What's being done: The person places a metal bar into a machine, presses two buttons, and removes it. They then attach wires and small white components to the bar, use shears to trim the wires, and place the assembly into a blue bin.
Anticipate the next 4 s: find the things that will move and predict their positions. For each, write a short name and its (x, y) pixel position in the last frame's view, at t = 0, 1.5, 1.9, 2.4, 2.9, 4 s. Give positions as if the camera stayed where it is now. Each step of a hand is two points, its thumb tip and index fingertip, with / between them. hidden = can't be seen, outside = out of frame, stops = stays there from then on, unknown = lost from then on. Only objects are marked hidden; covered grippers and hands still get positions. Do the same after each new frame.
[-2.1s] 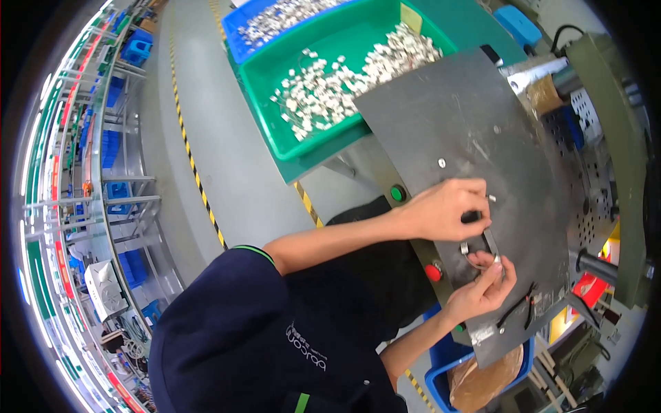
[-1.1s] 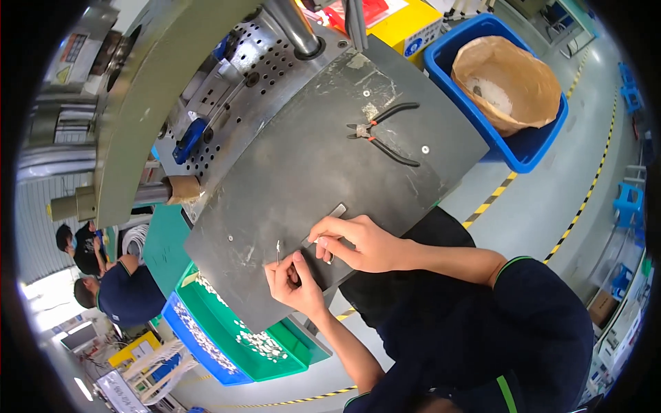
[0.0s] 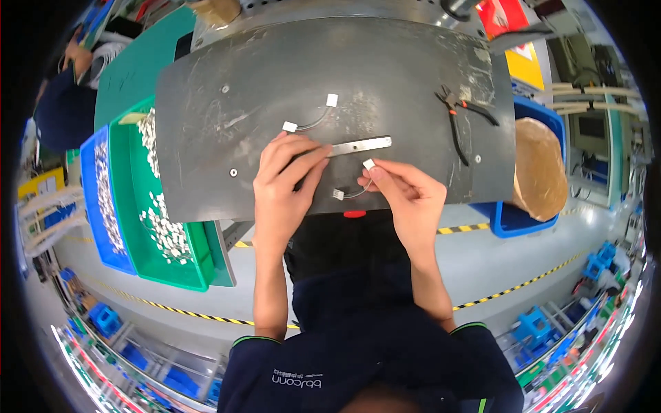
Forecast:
flat metal bar: (358, 147) (347, 142) (348, 131) (349, 139) (350, 123) (323, 26)
short wire with white connectors: (362, 189) (355, 128) (348, 138) (352, 146) (358, 126) (368, 40)
short wire with white connectors: (314, 121) (344, 171) (343, 157) (344, 152) (342, 133) (301, 49)
left hand: (323, 161)/(324, 147) (343, 166)/(337, 154) (337, 156)/(332, 143) (352, 157)/(342, 153) (343, 140)/(340, 136) (303, 89)/(295, 59)
right hand: (374, 172)/(370, 159) (395, 126)/(392, 117) (385, 138)/(378, 130) (380, 150)/(381, 140) (371, 136)/(373, 131) (344, 5)/outside

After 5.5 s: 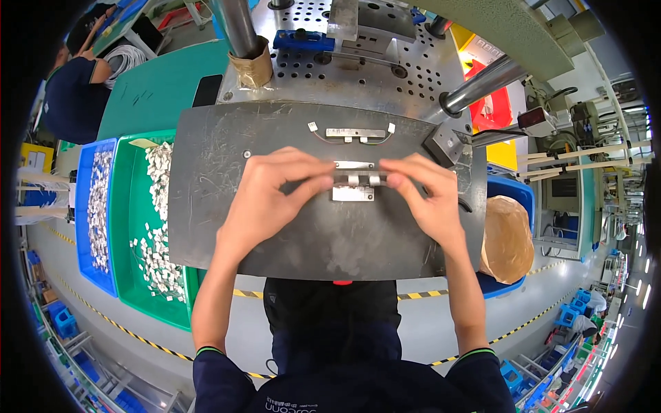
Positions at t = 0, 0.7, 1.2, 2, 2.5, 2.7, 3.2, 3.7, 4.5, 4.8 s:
flat metal bar: (355, 132) (355, 132) (355, 132) (355, 132) (355, 132) (355, 132) (359, 142) (360, 172) (355, 169) (355, 169)
short wire with white connectors: (381, 140) (381, 140) (381, 140) (381, 140) (381, 140) (381, 140) (376, 154) (371, 184) stops
short wire with white connectors: (327, 140) (327, 140) (327, 140) (327, 140) (327, 140) (327, 140) (343, 151) (339, 183) (317, 182) (316, 180)
metal bar with two attached wires: (359, 180) (356, 203) (355, 212) (356, 216) (344, 234) stops
left hand: (325, 185)/(329, 167) (322, 195)/(328, 192) (310, 224)/(316, 207) (313, 227)/(317, 211) (315, 240)/(318, 232) (329, 218)/(328, 211) (333, 143)/(341, 132) (332, 195)/(340, 180) (323, 190)/(342, 173) (321, 191)/(337, 174)
right hand: (391, 178)/(389, 159) (393, 192)/(379, 195) (390, 226)/(384, 204) (391, 230)/(388, 209) (372, 248)/(365, 234) (376, 204)/(372, 191) (384, 153)/(372, 140) (371, 198)/(364, 180) (364, 208)/(347, 194) (363, 208)/(347, 193)

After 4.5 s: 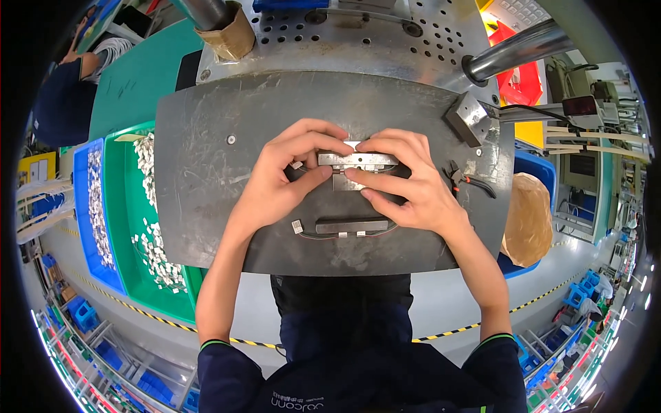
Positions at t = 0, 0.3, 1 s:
left hand: (324, 172)/(345, 152) (322, 173)/(340, 153) (349, 180)/(362, 174)
right hand: (373, 190)/(352, 176) (372, 190)/(352, 175) (384, 170)/(374, 147)

